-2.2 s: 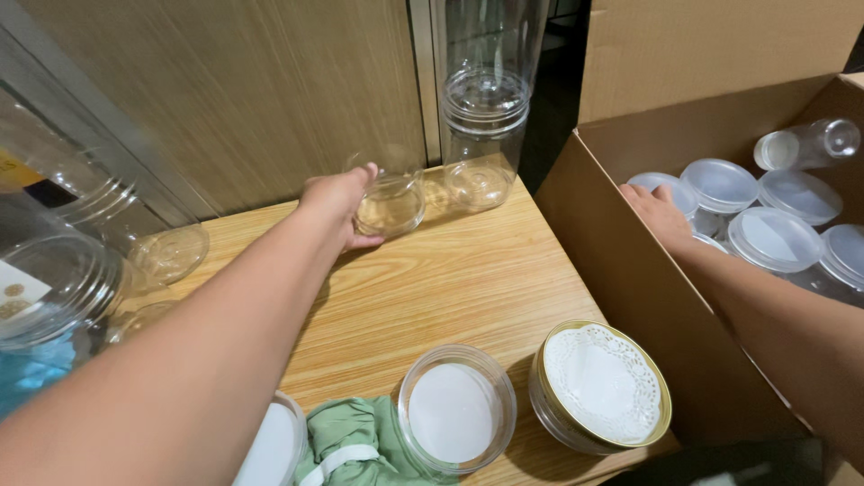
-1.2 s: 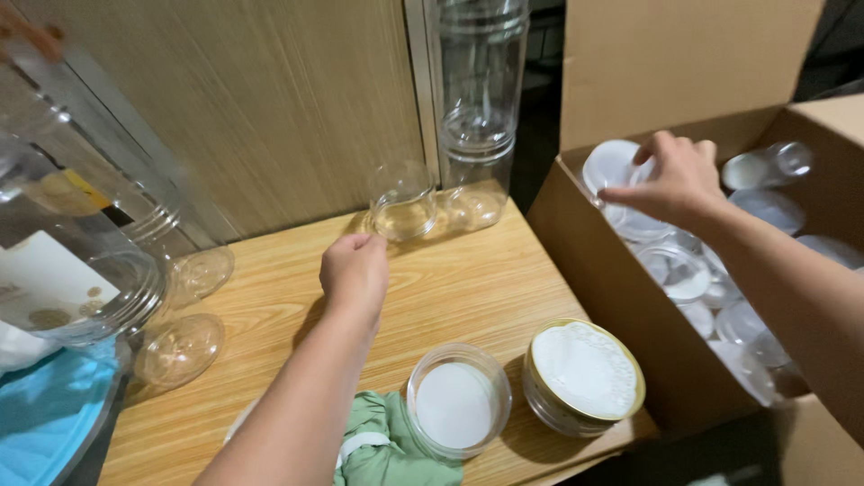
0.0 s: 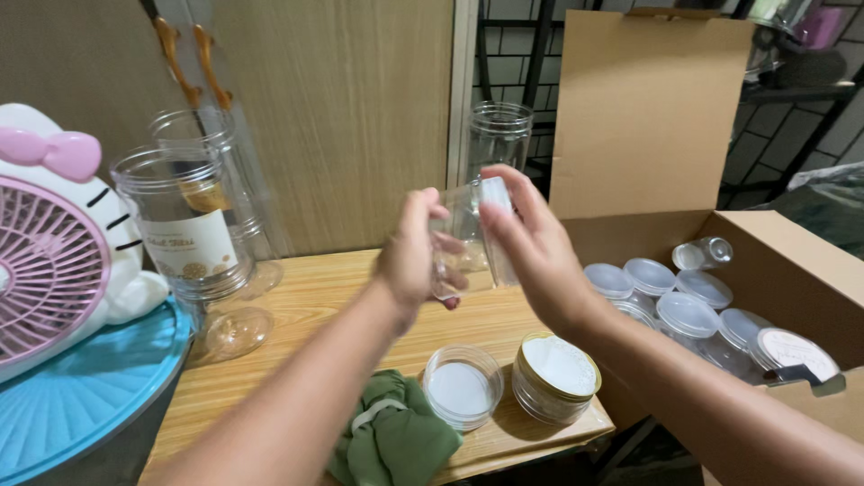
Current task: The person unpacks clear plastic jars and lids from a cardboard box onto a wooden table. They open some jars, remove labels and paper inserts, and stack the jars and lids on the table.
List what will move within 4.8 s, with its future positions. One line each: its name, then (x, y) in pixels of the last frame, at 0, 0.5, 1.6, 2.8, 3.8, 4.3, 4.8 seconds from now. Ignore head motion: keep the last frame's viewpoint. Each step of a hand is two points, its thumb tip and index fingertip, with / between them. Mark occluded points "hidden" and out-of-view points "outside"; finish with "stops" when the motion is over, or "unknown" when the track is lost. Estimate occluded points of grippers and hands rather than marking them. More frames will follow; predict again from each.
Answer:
small clear plastic jar: (462, 240) (418, 243) (348, 262) (309, 266) (418, 203) (426, 204) (426, 204)
translucent white jar lid: (498, 231) (459, 245) (443, 266) (314, 404) stops
left hand: (426, 196)/(447, 217) (405, 187)/(416, 196) (320, 226)/(364, 283) (262, 243)/(315, 274) (376, 246)/(372, 261) (426, 288)/(412, 288) (459, 318)/(439, 308)
right hand: (482, 210)/(479, 178) (479, 208)/(434, 235) (431, 326)/(430, 214) (356, 281)/(359, 259) (433, 205)/(432, 196) (491, 228)/(496, 228) (639, 328)/(645, 318)

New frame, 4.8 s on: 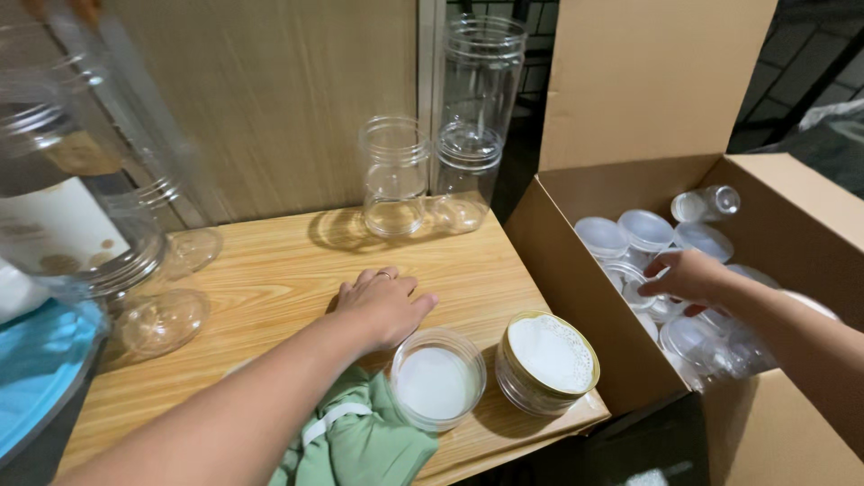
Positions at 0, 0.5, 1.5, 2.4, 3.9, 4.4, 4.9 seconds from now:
small clear plastic jar: (635, 286) (615, 285) (483, 201) (365, 257) (235, 203) (219, 234) (288, 237)
clear plastic jar lid: hidden hidden (539, 204) (406, 260) (251, 434) (243, 432) (242, 414)
left hand: (435, 297)/(413, 282) (447, 312)/(412, 281) (485, 172)/(417, 117) (294, 181)/(321, 183) (107, 183)/(220, 236) (89, 220)/(204, 262) (191, 213)/(298, 217)
right hand: (641, 290)/(647, 277) (607, 301)/(624, 266) (528, 160)/(479, 171) (392, 163)/(380, 228) (270, 454)/(321, 381) (238, 462)/(260, 389) (314, 246)/(314, 248)

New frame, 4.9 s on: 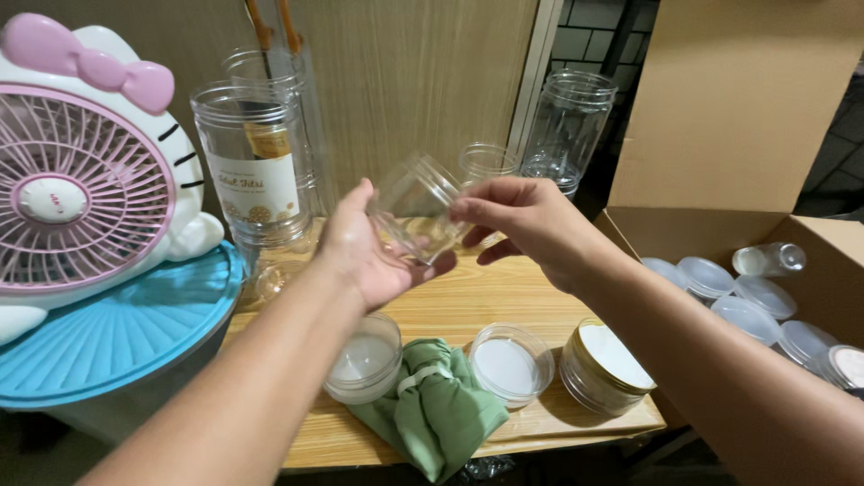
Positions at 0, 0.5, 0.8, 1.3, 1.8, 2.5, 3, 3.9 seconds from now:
small clear plastic jar: (420, 209) (496, 129) (438, 194) (422, 239) (421, 223) (416, 214) stops
left hand: (367, 178)/(426, 197) (415, 204)/(414, 212) (405, 216)/(407, 225) (396, 229)/(402, 235) (400, 229)/(402, 230) (425, 236)/(422, 238) (524, 274)/(505, 263) (533, 310)/(499, 273)
right hand: (463, 207)/(456, 212) (522, 135)/(518, 131) (464, 190)/(460, 186) (460, 245)/(456, 247) (441, 271)/(417, 232) (458, 248)/(455, 244) (685, 280)/(681, 280) (617, 290)/(637, 262)

